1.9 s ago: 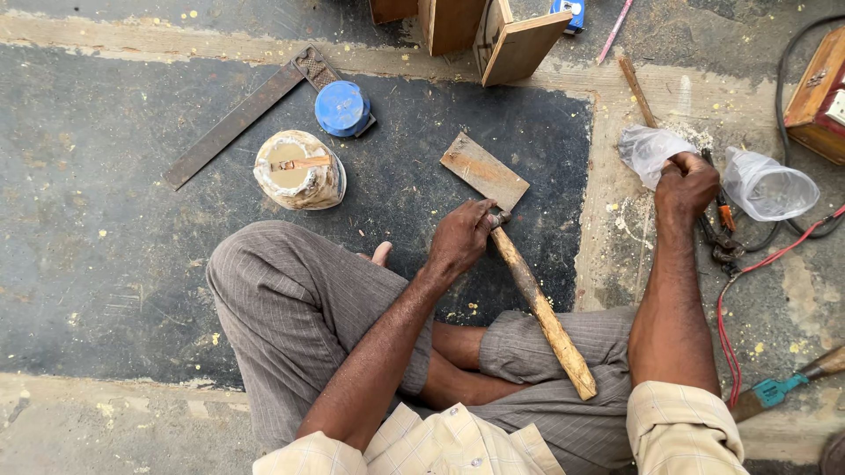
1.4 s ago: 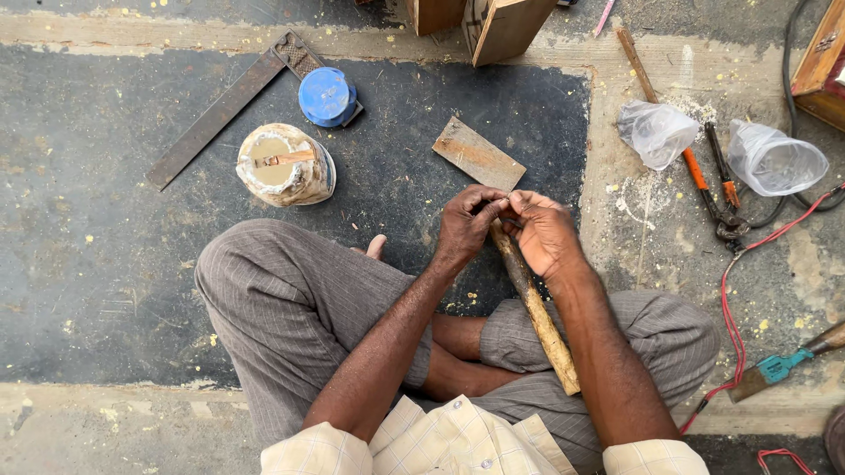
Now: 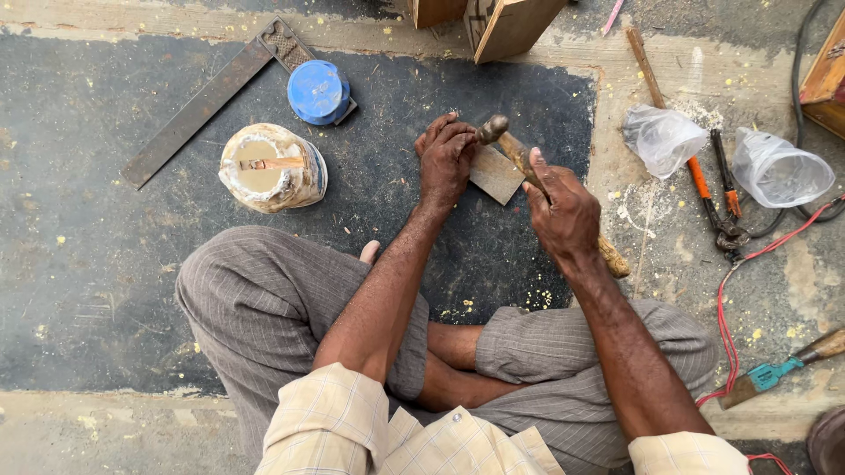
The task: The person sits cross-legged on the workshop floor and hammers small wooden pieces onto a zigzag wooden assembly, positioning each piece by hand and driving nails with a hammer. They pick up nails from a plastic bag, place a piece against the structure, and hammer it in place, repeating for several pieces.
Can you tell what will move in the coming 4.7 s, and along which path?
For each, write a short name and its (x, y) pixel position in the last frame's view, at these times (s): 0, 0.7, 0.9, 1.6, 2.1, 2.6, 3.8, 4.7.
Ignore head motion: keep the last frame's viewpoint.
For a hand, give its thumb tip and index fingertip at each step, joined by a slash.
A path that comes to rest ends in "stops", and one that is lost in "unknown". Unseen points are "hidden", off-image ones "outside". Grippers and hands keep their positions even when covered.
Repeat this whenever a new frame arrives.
wooden-handled hammer: (552, 193) (548, 198) (543, 199) (518, 320) (518, 320) (518, 320) (518, 320) (565, 197)
small rectangular plywood piece: (488, 168) (487, 168) (486, 169) (491, 147) stops
left hand: (477, 143)/(478, 137) (468, 156)/(449, 98) (471, 153)/(449, 93) (456, 155)/(469, 108) (446, 203)/(452, 178) (462, 203)/(463, 180) (497, 202)/(495, 198) (476, 149)/(473, 144)
right hand: (524, 190)/(531, 157) (521, 188)/(529, 156) (518, 189)/(524, 156) (652, 200)/(649, 187) (670, 137)/(675, 119) (679, 132)/(683, 123) (506, 193)/(496, 196) (543, 190)/(559, 148)

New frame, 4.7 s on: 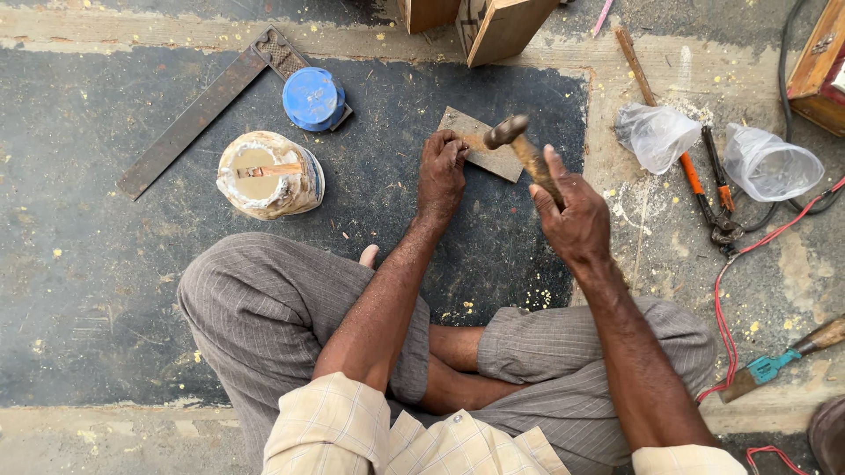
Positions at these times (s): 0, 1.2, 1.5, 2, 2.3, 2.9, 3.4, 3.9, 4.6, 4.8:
wooden-handled hammer: (554, 195) (537, 203) (533, 203) (526, 273) (526, 273) (526, 273) (526, 273) (526, 273) (532, 272) (560, 231)
small rectangular plywood piece: (481, 145) (487, 143) (488, 142) (479, 144) (487, 131) (513, 171) (503, 169) (512, 151) (462, 156) (467, 159)
left hand: (467, 150)/(464, 146) (459, 152)/(453, 119) (457, 152)/(452, 120) (427, 151)/(418, 120) (441, 126)/(429, 100) (500, 146)/(469, 108) (470, 139)/(478, 136) (477, 139)/(496, 131) (447, 141)/(448, 127) (457, 155)/(442, 129)
right hand: (534, 189)/(549, 148) (509, 193)/(513, 164) (509, 186)/(515, 155) (492, 180)/(518, 133) (494, 161)/(509, 126) (562, 188)/(531, 173) (526, 207)/(543, 189) (520, 209)/(529, 199) (512, 255)/(538, 212) (539, 225)/(563, 176)

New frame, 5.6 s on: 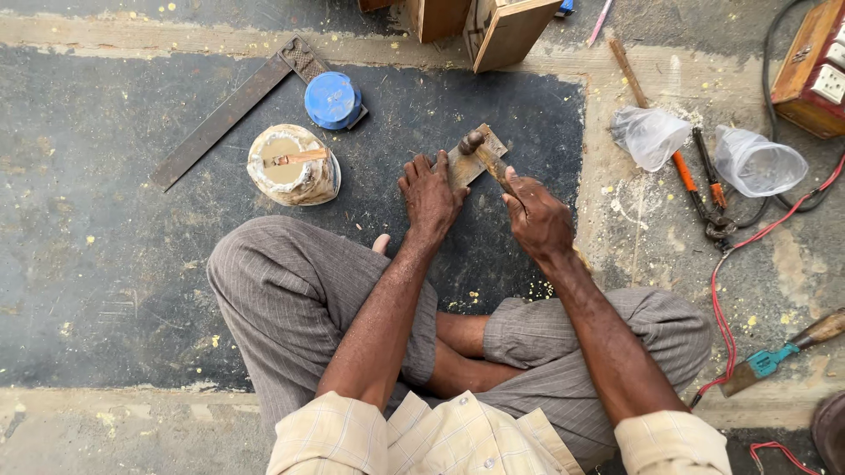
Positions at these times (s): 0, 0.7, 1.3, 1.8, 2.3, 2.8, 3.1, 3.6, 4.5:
wooden-handled hammer: (526, 203) (518, 194) (521, 196) (528, 206) (508, 289) (508, 289) (508, 289) (534, 266) (528, 189)
small rectangular plywood piece: (469, 160) (473, 156) (470, 160) (465, 161) (456, 156) (454, 146) (458, 164) (463, 161) (466, 159)
thin wooden stick: (627, 71) (627, 71) (627, 71) (627, 71) (634, 79) (509, 138) (479, 149) stops
left hand: (468, 193)/(442, 152) (471, 179)/(441, 148) (469, 188)/(441, 150) (465, 193)/(434, 158) (464, 190)/(426, 152) (462, 180)/(424, 145) (459, 196)/(430, 157) (465, 193)/(434, 153) (468, 193)/(437, 151)
right hand: (506, 195)/(513, 166) (505, 194)/(513, 167) (511, 192)/(519, 165) (511, 201)/(524, 171) (620, 101)/(632, 84) (520, 155)/(523, 160) (490, 167)/(491, 156) (515, 255)/(537, 213) (512, 188)/(524, 157)

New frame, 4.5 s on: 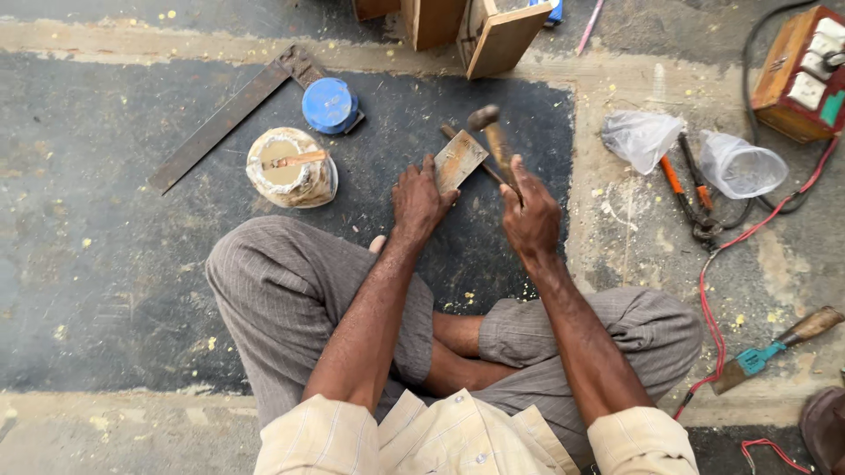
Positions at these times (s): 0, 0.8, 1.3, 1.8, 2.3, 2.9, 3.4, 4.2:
wooden-handled hammer: (515, 191) (529, 210) (527, 205) (549, 214) (549, 214) (534, 204) (530, 212) (516, 195)
thin wooden stick: (474, 154) (474, 154) (474, 154) (474, 154) (459, 165) stops
right hand: (500, 191)/(511, 161) (521, 204)/(532, 174) (517, 202)/(525, 174) (512, 178)/(523, 160) (475, 191)/(483, 177) (521, 203)/(534, 169) (513, 207)/(520, 181) (504, 187)/(509, 163)

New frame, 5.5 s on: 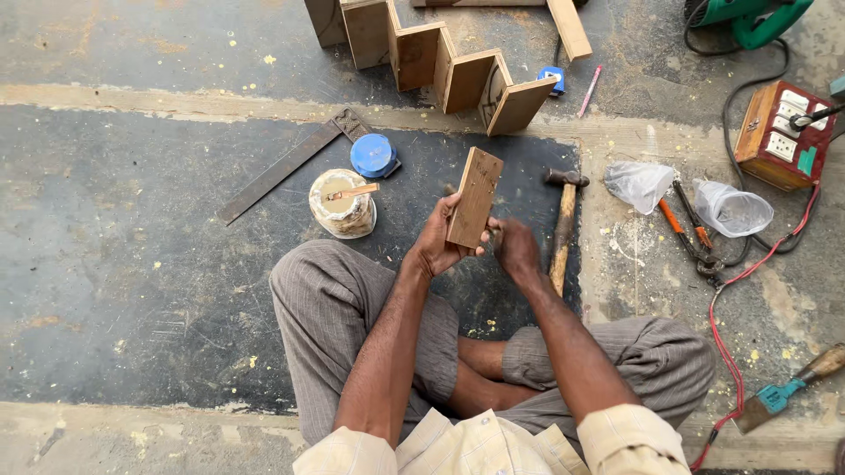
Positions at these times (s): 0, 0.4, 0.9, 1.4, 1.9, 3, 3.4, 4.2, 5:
wooden-handled hammer: (564, 237) (564, 237) (560, 248) (541, 233) (541, 226) (538, 210) (526, 218) (530, 226) (522, 228)
thin wooden stick: (495, 232) (471, 263) (438, 284) stops
left hand: (453, 192)/(485, 202) (473, 205)/(475, 220) (488, 226)/(464, 189) (478, 227)/(464, 188) (481, 224)/(465, 185) (481, 227)/(466, 187) (480, 224)/(467, 184) (482, 223)/(460, 189) (484, 221)/(458, 194)
right hand: (489, 230)/(488, 225) (469, 265)/(470, 258) (552, 239)/(580, 215) (530, 229)/(542, 205) (535, 226)/(551, 201) (526, 214)/(547, 187) (512, 223)/(520, 194) (517, 226)/(522, 197) (513, 224)/(511, 205)

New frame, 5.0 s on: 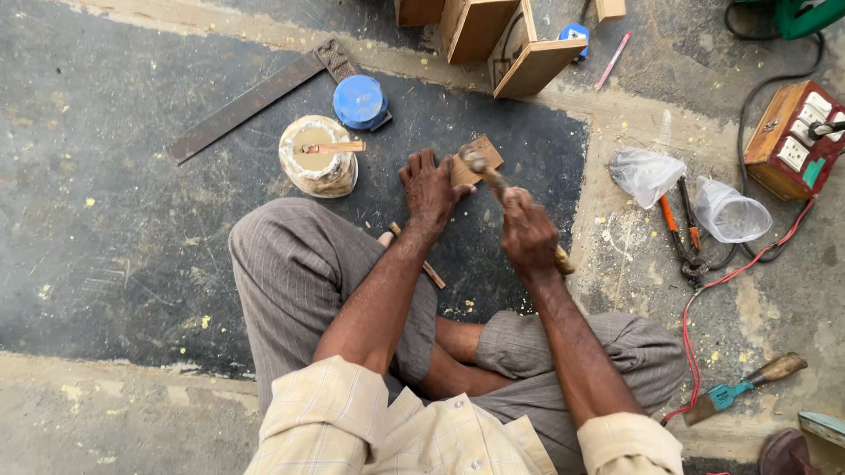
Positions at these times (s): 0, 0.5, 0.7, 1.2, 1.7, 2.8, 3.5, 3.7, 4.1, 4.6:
wooden-handled hammer: (518, 211) (515, 203) (509, 205) (525, 212) (539, 220) (571, 246) (578, 275) stops
small rectangular plywood piece: (471, 164) (471, 165) (467, 166) (468, 167) (470, 164) (492, 170) (519, 234) (509, 249) (497, 243) (478, 252)
zigzag wooden assembly: (478, 33) (478, 33) (478, 33) (478, 33) (478, 33) (478, 33) (478, 33) (478, 33) outside outside
left hand: (474, 193)/(450, 160) (474, 192)/(450, 160) (471, 196)/(447, 164) (472, 195)/(448, 159) (472, 196)/(448, 159) (499, 179)/(491, 182) (482, 197)/(490, 178) (469, 114)/(470, 101) outside outside
right hand: (506, 202)/(508, 182) (509, 195)/(521, 171) (501, 200)/(514, 174) (512, 206)/(525, 178) (528, 216)/(534, 190) (562, 233)/(582, 213) (526, 244)/(522, 234) (516, 261)/(516, 248) (505, 248)/(503, 241) (485, 256)/(483, 250)

